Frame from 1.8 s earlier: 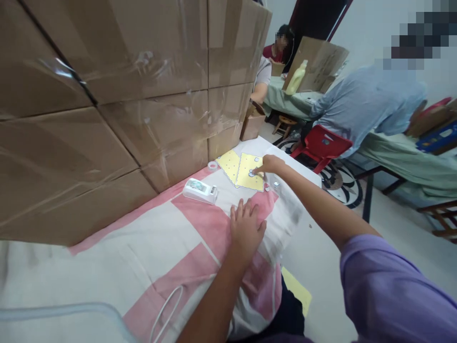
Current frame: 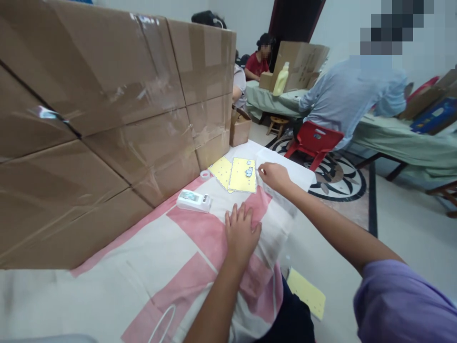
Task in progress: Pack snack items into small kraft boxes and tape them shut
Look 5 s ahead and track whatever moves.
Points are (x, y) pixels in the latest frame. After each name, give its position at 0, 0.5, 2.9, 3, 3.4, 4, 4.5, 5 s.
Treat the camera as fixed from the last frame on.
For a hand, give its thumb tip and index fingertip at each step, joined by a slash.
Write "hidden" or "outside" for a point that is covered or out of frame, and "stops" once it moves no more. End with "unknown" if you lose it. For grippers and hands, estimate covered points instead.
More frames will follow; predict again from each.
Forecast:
left hand: (257, 223)/(253, 208) (260, 223)/(253, 207) outside/(72, 331) outside unknown
right hand: (261, 170)/(259, 171) (252, 173)/(253, 176) outside outside unknown

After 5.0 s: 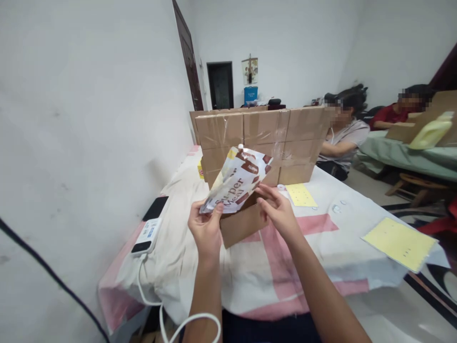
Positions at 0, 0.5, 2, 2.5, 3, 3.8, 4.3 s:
small kraft box: (241, 222) (241, 222) (251, 223) (257, 221) (256, 215) (249, 212) (247, 210)
left hand: (221, 202)/(211, 204) (227, 204)/(218, 208) (227, 211)/(218, 195) unknown
right hand: (258, 196)/(258, 187) (253, 174)/(252, 176) (267, 207)/(269, 192) (263, 204)/(256, 205) (266, 201)/(256, 206) (271, 192)/(273, 192) (268, 190)/(274, 187)

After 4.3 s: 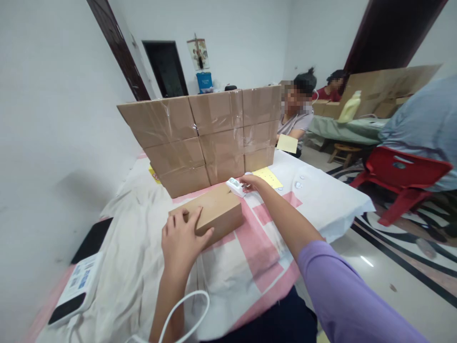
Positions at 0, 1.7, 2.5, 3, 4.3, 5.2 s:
right hand: (235, 181)/(240, 177) (244, 184)/(246, 183) (243, 191)/(247, 187) stops

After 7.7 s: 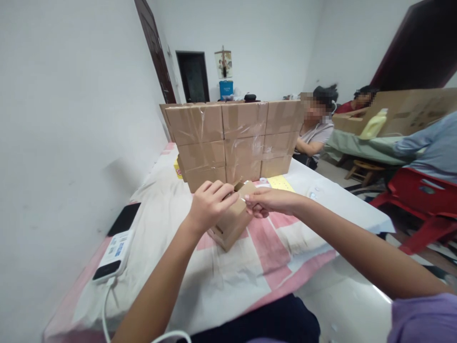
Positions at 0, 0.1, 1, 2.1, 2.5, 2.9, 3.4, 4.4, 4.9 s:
small kraft box: (231, 217) (232, 216) (225, 204) (233, 193) (235, 191) (245, 184) (246, 186) (274, 221) (311, 187)
left hand: (232, 194)/(236, 198) (225, 193)/(230, 196) (228, 179)/(229, 180) (234, 186)/(237, 185) (234, 185)/(238, 186) (231, 188)/(238, 189) (232, 189)/(240, 188) (251, 217)/(266, 207) (320, 206)/(323, 198)
right hand: (239, 197)/(249, 209) (243, 206)/(258, 217) (243, 192)/(236, 189) (250, 195)/(245, 186) (251, 195)/(245, 188) (248, 198)/(244, 189) (250, 198)/(247, 190) (285, 248)/(278, 209) unknown

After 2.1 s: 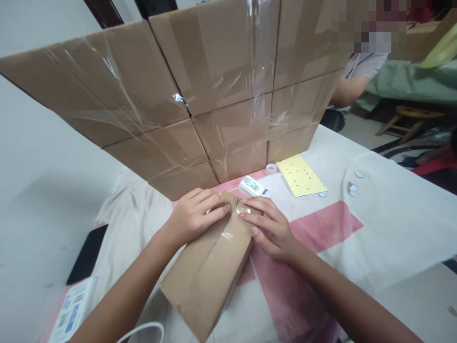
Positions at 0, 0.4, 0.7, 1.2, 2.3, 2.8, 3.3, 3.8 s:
small kraft box: (210, 267) (213, 263) (237, 222) (240, 226) outside (381, 207) (402, 147) (390, 144)
left hand: (221, 210)/(226, 210) (221, 210)/(228, 209) (217, 215)/(231, 209) (217, 217)/(233, 210) (255, 289)/(287, 279) (374, 216)/(378, 200) (352, 197)/(347, 186) (406, 159)/(432, 138)
right hand: (252, 228)/(240, 219) (252, 229)/(240, 221) (249, 234)/(240, 221) (252, 236)/(244, 223) outside/(314, 278) unknown

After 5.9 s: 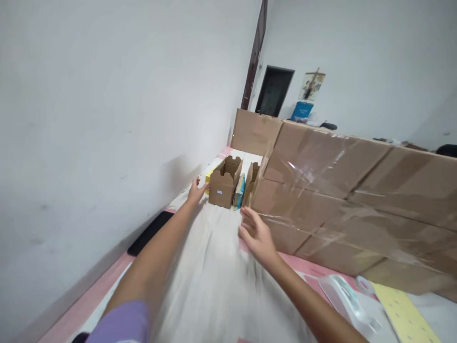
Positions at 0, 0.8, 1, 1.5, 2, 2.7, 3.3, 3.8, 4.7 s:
small kraft box: (225, 182) (210, 233) (247, 285) outside outside outside outside outside outside
yellow snack carton: (211, 176) (247, 221) (258, 234) (329, 321) hidden hidden hidden hidden hidden
right hand: (242, 226)/(244, 209) (168, 302)/(168, 267) outside/(187, 332) outside outside outside outside outside outside

